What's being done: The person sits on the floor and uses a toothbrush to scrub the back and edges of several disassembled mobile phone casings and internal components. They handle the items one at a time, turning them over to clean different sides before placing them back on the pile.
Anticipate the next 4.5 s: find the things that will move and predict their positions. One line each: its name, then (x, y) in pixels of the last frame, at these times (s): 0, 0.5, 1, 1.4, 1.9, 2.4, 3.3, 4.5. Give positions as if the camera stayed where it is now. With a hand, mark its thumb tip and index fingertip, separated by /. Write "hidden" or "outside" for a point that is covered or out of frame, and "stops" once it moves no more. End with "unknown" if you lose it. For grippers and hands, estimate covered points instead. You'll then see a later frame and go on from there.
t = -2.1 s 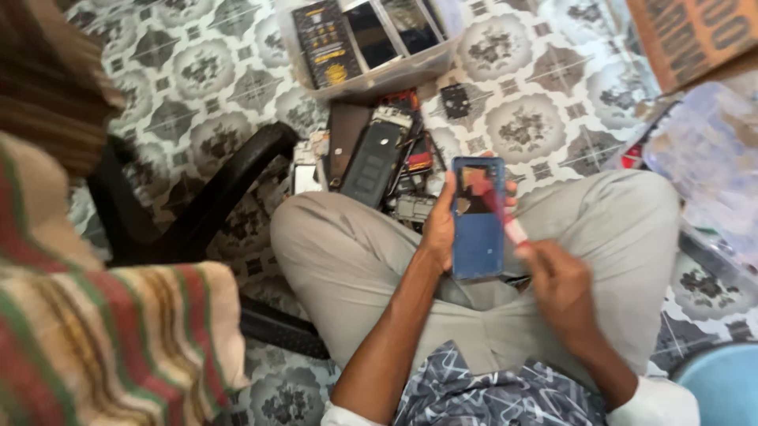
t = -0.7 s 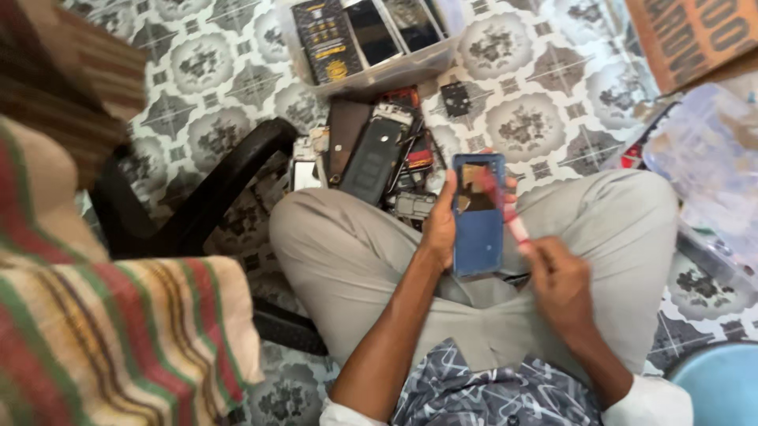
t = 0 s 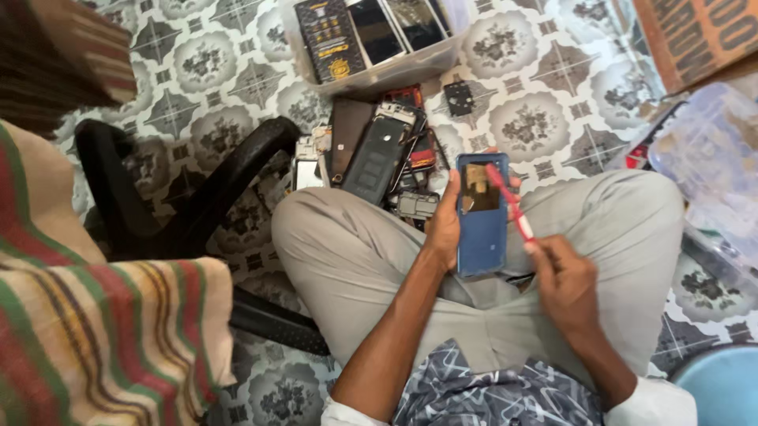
red and white toothbrush: (518, 215) (512, 220) (504, 225) (499, 225) (507, 218) (502, 225) stops

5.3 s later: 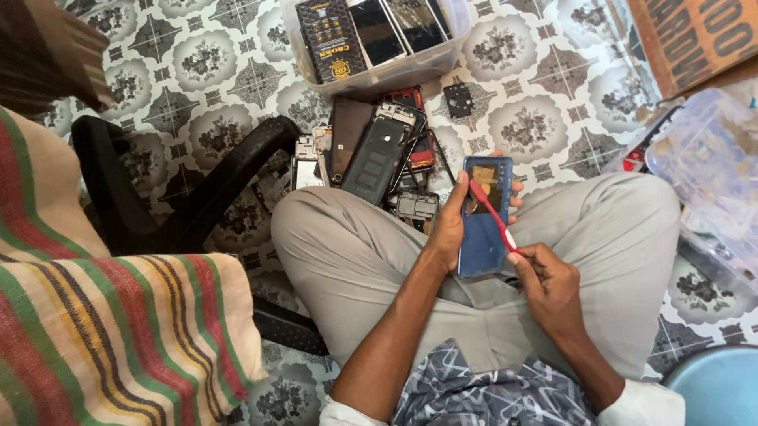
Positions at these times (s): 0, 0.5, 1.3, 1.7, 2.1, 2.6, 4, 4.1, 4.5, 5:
red and white toothbrush: (501, 226) (502, 227) (507, 224) (516, 218) (505, 221) (500, 216) (528, 210) (496, 222) (522, 198) (541, 197)
left hand: (459, 172)/(499, 158) (458, 172)/(498, 158) (455, 171)/(497, 156) (447, 171)/(491, 156) (444, 171)/(491, 153) (441, 172)/(489, 160) (443, 169)/(504, 181) (442, 172)/(504, 177) (438, 174)/(498, 179) (438, 170)/(510, 185)
right hand: (512, 256)/(513, 260) (513, 256)/(509, 254) (523, 254)/(520, 250) (521, 250)/(517, 248) (526, 243)/(526, 240) (522, 235)/(524, 231) (537, 241)/(536, 238) (533, 242)/(528, 235) (536, 231)/(533, 229) (556, 230)/(557, 228)

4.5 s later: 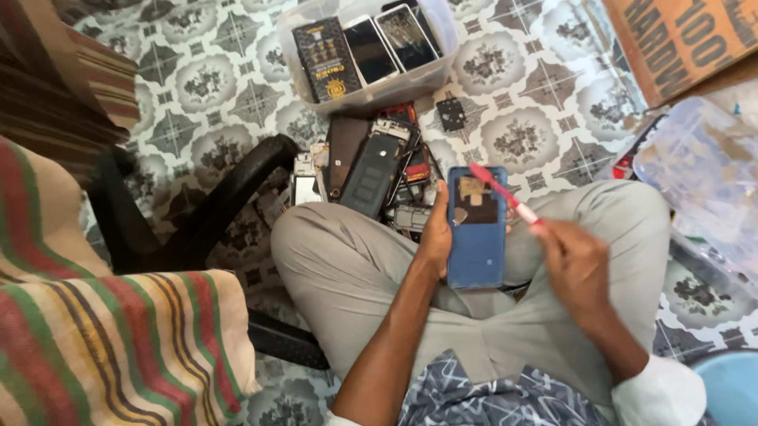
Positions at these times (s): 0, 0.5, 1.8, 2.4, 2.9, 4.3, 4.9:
blue phone back casing: (477, 227) (479, 225) (430, 201) (428, 201) (426, 201) (452, 219) (461, 225)
red and white toothbrush: (516, 205) (535, 203) (513, 252) (490, 259) (488, 265) (456, 235) (470, 234)
left hand: (434, 184)/(492, 188) (434, 180)/(504, 193) (378, 185)/(429, 157) (369, 193)/(417, 159) (362, 197)/(414, 160) (393, 203)/(441, 162) (409, 199)/(452, 159)
right hand: (531, 237)/(528, 235) (551, 236)/(552, 234) (532, 283)/(535, 277) (507, 286)/(511, 279) (510, 292)/(513, 283) (483, 260)/(486, 254) (494, 268)/(499, 259)

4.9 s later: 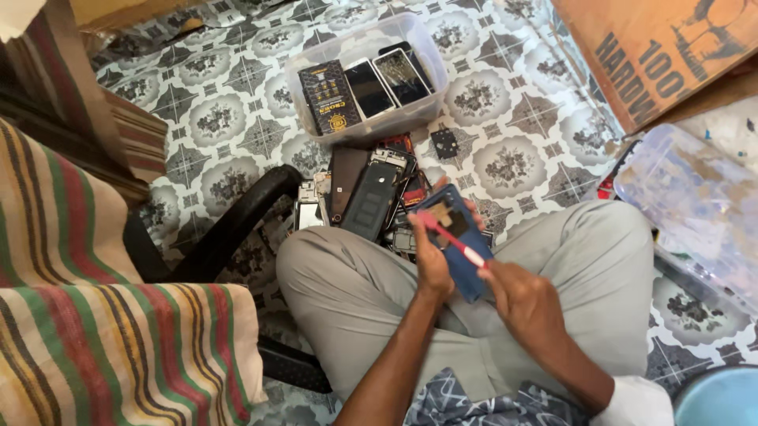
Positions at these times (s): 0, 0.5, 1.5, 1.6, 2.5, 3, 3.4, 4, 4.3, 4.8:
blue phone back casing: (455, 241) (428, 228) (448, 239) (436, 236) (359, 185) (382, 174) (368, 177) stops
red and white toothbrush: (463, 248) (501, 284) (479, 230) (459, 260) (660, 258) (536, 199) (531, 193) (528, 197) (518, 198) (469, 230)
small black phone component: hidden hidden hidden hidden hidden hidden (461, 231) (448, 197) (438, 186) (442, 213)
left hand: (405, 216)/(443, 179) (366, 212)/(399, 172) (400, 203)/(440, 179) (398, 200)/(437, 177) (352, 141)/(346, 149) (399, 165)/(394, 153) (457, 240)/(462, 230) (450, 200)/(445, 193) (431, 178)/(438, 179) (424, 187)/(455, 176)
right hand: (486, 281)/(491, 272) (520, 311)/(525, 303) (494, 262)/(491, 255) (490, 276)/(489, 265) (649, 285)/(638, 283) (521, 224)/(533, 226) (513, 220)/(522, 222) (514, 223)/(521, 225) (512, 225)/(512, 223) (488, 252)/(483, 229)

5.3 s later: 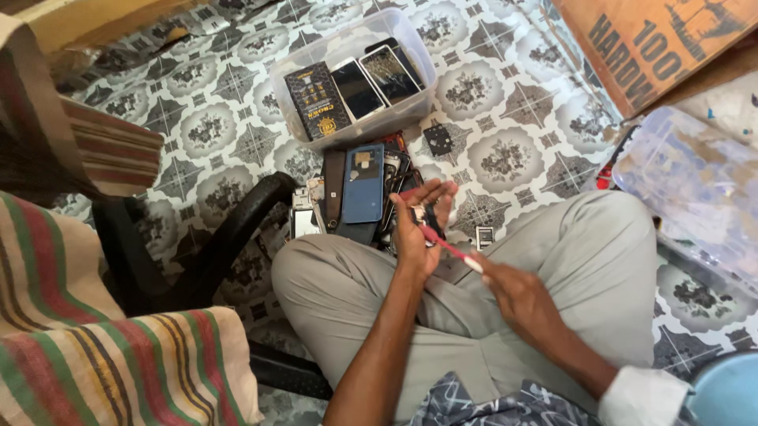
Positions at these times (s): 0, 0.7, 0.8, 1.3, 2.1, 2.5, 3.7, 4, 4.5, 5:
red and white toothbrush: (463, 257) (459, 237) (456, 250) (462, 266) (459, 253) (470, 273) (496, 290) (471, 264) (469, 271) (472, 280)
small black phone component: (428, 221) (438, 228) (429, 227) (426, 222) (443, 239) (441, 230) (426, 235) (441, 241) (440, 241) (436, 236)
left hand: (391, 194)/(439, 181) (399, 197)/(451, 188) (390, 197)/(441, 184) (387, 198)/(437, 183) (396, 203)/(444, 193) (390, 199)/(437, 189) (368, 201)/(404, 186) (389, 202)/(426, 191) (390, 202)/(427, 188) (382, 203)/(424, 182)
right hand: (486, 279)/(475, 252) (480, 261)/(475, 239) (477, 274)/(470, 249) (482, 292)/(473, 262) (476, 279)/(471, 253) (491, 299)/(483, 271) (517, 316)/(510, 287) (494, 291)/(485, 265) (488, 299)/(484, 272) (494, 307)/(488, 280)

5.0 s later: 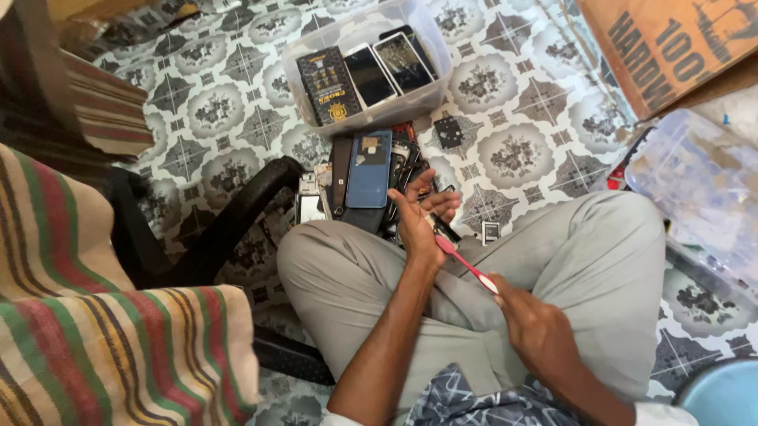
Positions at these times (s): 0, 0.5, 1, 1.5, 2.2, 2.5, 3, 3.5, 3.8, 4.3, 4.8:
red and white toothbrush: (477, 273) (484, 281) (480, 262) (478, 231) (488, 264) (479, 269) (482, 255) (479, 245) (635, 249) outside hidden
small black phone component: (442, 228) (440, 226) (456, 240) (468, 241) (453, 225) (436, 222) (455, 227) (454, 231) (382, 193) (363, 183) (366, 184)
translucent plastic box lid: (700, 187) (700, 187) (700, 187) (700, 187) (700, 187) (700, 187) (700, 187) (700, 187) (700, 187) outside hidden
left hand: (390, 193)/(432, 174) (391, 189)/(427, 171) (410, 193)/(443, 182) (429, 196)/(459, 185) (421, 192)/(469, 171) (414, 191)/(449, 171) (430, 191)/(465, 178) (432, 196)/(471, 187) (364, 178)/(390, 177) (384, 175)/(351, 166) (386, 175)/(357, 168)
right hand: (498, 301)/(493, 274) (504, 309)/(500, 282) (500, 289)/(494, 264) (470, 260)/(473, 254) (509, 294)/(500, 262) (500, 298)/(492, 267) (500, 284)/(495, 254) (497, 271)/(494, 247) (631, 265)/(635, 273) (704, 248)/(735, 256) unknown

